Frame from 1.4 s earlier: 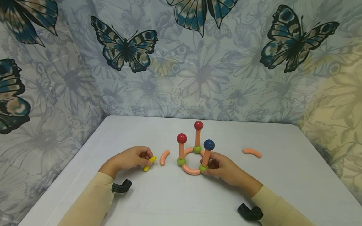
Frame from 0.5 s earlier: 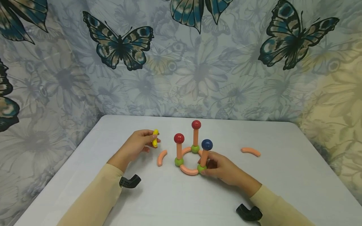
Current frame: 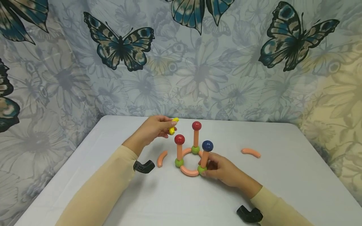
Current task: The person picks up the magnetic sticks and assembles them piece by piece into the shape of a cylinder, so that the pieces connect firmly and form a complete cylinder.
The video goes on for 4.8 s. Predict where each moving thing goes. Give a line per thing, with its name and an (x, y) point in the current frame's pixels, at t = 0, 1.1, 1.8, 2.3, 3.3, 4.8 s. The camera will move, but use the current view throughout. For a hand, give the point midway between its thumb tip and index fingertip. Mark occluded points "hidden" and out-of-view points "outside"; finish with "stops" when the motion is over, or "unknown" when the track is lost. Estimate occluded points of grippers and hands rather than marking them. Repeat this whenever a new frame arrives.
yellow curved magnetic stick: (173, 125) (184, 129) stops
peach curved magnetic stick: (161, 158) (161, 158) (161, 158) (162, 159) (171, 161) (188, 151)
left hand: (180, 124) (191, 127) (176, 132) (166, 158) (176, 160) (194, 152)

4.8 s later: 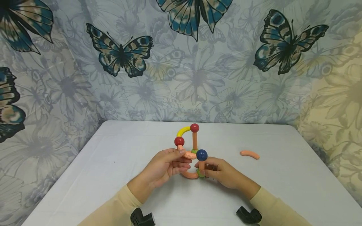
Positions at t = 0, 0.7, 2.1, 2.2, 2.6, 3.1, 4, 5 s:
peach curved magnetic stick: (250, 154) (250, 154) (250, 154) (250, 154) (250, 154) (249, 153) (245, 152) (225, 148)
left hand: (193, 154) (189, 126) (178, 152) (179, 158) (182, 164) stops
right hand: (205, 172) (206, 173) (216, 160) (221, 155) (247, 140) (252, 149) (246, 149) (227, 146)

